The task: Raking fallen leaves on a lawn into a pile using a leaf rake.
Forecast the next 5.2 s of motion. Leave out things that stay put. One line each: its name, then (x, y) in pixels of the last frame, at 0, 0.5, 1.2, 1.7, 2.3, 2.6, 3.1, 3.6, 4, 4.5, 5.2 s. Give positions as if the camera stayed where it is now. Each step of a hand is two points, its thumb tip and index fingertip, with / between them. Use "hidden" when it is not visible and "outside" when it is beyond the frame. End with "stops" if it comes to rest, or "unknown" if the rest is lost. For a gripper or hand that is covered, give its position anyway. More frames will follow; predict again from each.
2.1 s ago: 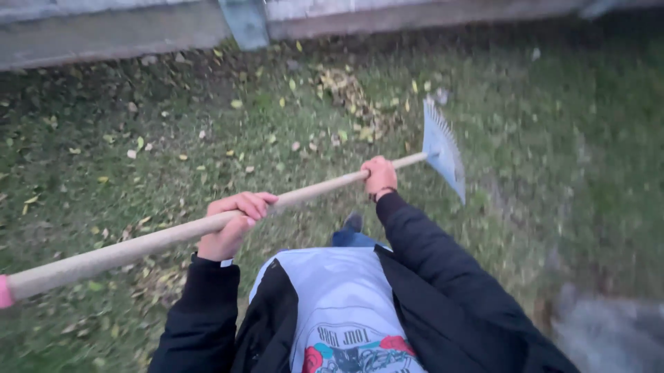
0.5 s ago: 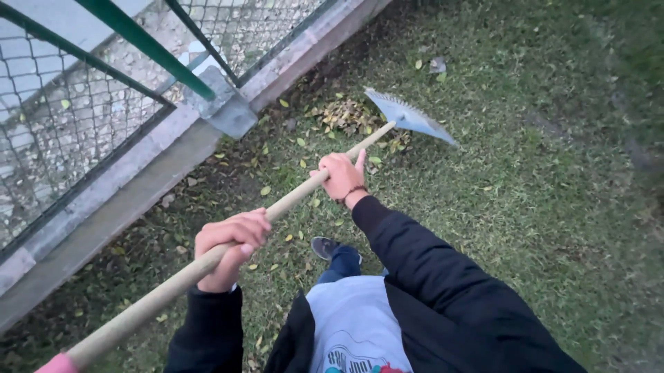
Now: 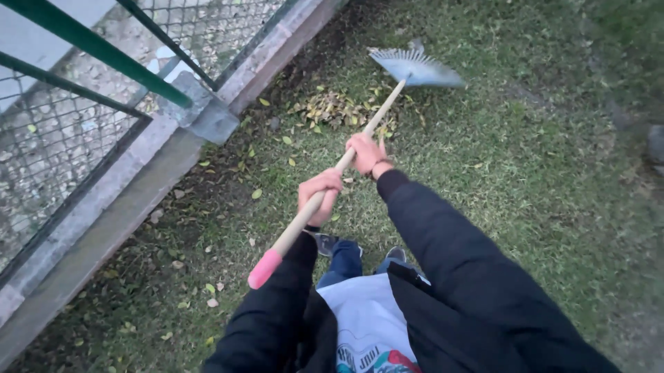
leaf rake with pink-tipped wooden handle: (350, 154) (308, 188) (361, 237) (288, 309) outside (261, 330) (334, 270) outside outside (367, 306) (511, 318)
left hand: (339, 186)/(341, 192) (254, 250)/(254, 262) (344, 328)/(346, 331) outside outside outside outside outside outside outside outside
right hand: (350, 155)/(348, 150) (320, 182)/(322, 173) (361, 213)/(364, 208) (304, 269)/(306, 265) (225, 337)/(220, 342) (296, 261)/(294, 266) (348, 227)/(350, 224) (314, 330)/(313, 327) outside (357, 230)/(354, 235) (440, 252)/(441, 256)

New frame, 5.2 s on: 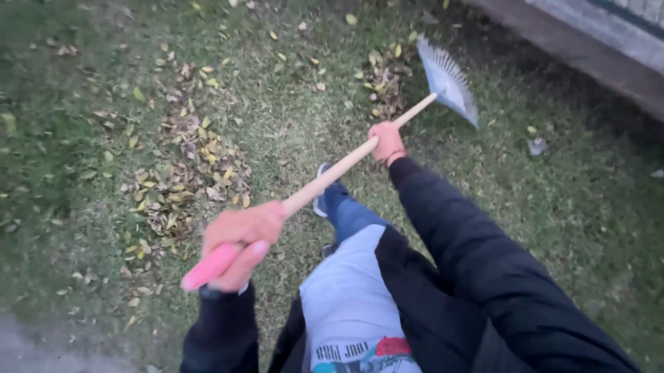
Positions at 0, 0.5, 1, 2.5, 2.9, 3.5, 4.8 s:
leaf rake with pink-tipped wooden handle: (363, 149) (459, 164) (533, 133) (505, 173) (469, 193) (506, 138) (281, 223)
pile of fallen leaves: (387, 83) (387, 83) (387, 83) (387, 83) (387, 83) (387, 83) (311, 156)
left hand: (265, 243)/(267, 253) (479, 338)/(460, 325) (628, 231)/(611, 240) (602, 304)/(589, 292) (436, 368)/outside (538, 210)/(525, 222) outside
right hand: (376, 141)/(372, 142) (437, 140)/(436, 142) (482, 119)/(482, 123) (458, 154)/(461, 153) (451, 172)/(446, 176) (483, 123)/(478, 125) (319, 191)/(317, 193)

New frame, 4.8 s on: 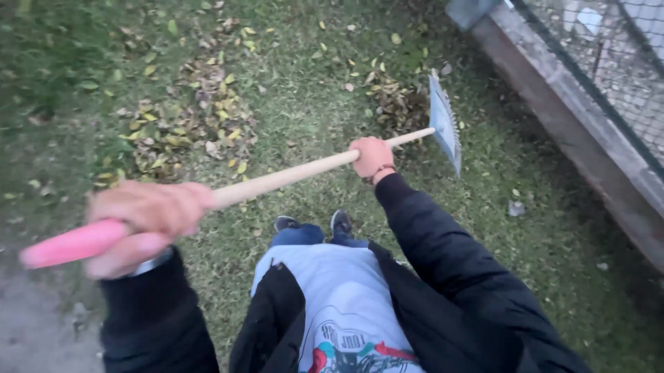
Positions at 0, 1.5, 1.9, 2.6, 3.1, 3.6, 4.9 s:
leaf rake with pink-tipped wooden handle: (342, 157) (95, 91) (293, 110) (178, 92) (10, 96) (54, 53) outside
pile of fallen leaves: (399, 104) (286, 78) (333, 86) (333, 86) (149, 69) (182, 33) (54, 81)
left hand: (157, 248)/(162, 247) outside (67, 121)/(75, 131) outside outside outside outside
right hand: (357, 156)/(353, 158) (161, 106)/(162, 108) (329, 128)/(324, 125) (240, 114)/(241, 116) outside (136, 84)/(141, 87) outside

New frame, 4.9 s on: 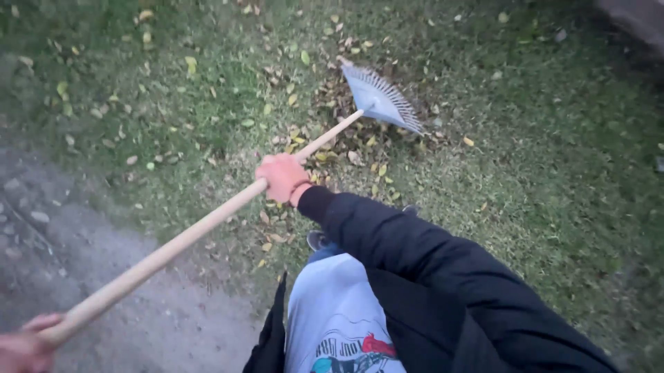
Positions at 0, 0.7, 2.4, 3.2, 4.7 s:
leaf rake with pink-tipped wooden handle: (253, 190) (494, 93) (356, 179) (431, 180) (317, 184)
left hand: (59, 338)/(72, 316) (447, 149)/(449, 149) unknown
right hand: (268, 184)/(267, 186) (474, 103)/(472, 106) (370, 175)/(365, 166) (423, 167)/(426, 161) (353, 185)/(354, 184)

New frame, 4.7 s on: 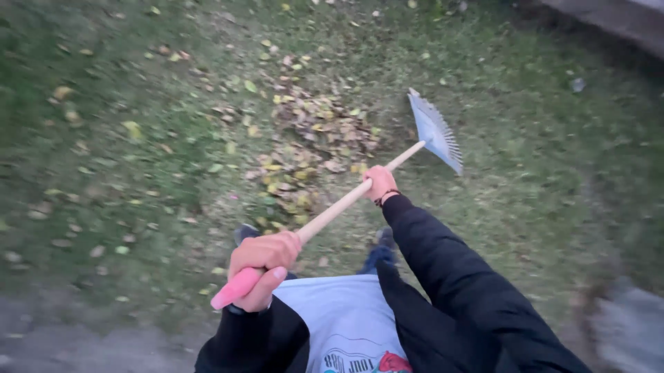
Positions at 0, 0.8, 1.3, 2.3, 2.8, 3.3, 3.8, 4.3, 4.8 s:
leaf rake with pink-tipped wooden handle: (359, 191) (183, 252) (236, 203) outside (69, 33) outside outside outside outside
pile of fallen leaves: (316, 135) (316, 135) (316, 135) (188, 90) (207, 50) (160, 76) (183, 72) (248, 95) (248, 95)
left hand: (283, 269)/(272, 281) outside outside outside outside outside outside outside outside
right hand: (367, 187)/(368, 185) (233, 223)/(232, 222) (290, 195)/(287, 194) (78, 64)/(78, 68) (178, 96)/(175, 96) (9, 4)/(11, 10) outside (142, 9)/(138, 2) (74, 1)/outside

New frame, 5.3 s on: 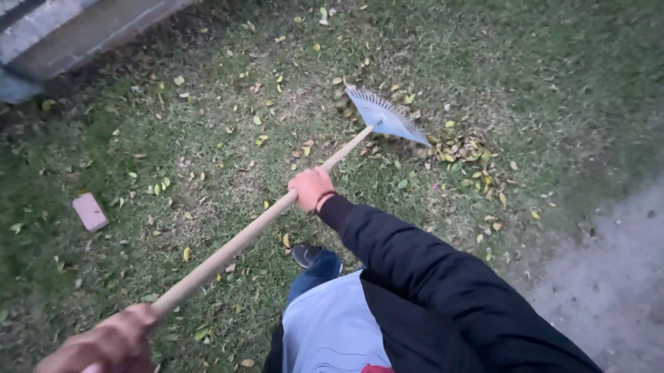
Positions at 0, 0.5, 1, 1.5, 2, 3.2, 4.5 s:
leaf rake with pink-tipped wooden handle: (283, 203) (435, 232) (513, 245) (399, 324) outside outside outside
pile of fallen leaves: (410, 130) (384, 124) stops
left hand: (113, 366)/outside outside (556, 369)/outside outside outside outside outside
right hand: (298, 195)/(296, 197) (419, 214)/(416, 215) (477, 222)/(479, 218) (385, 278)/(384, 276) (445, 338)/(444, 334) (384, 370)/(381, 369) outside

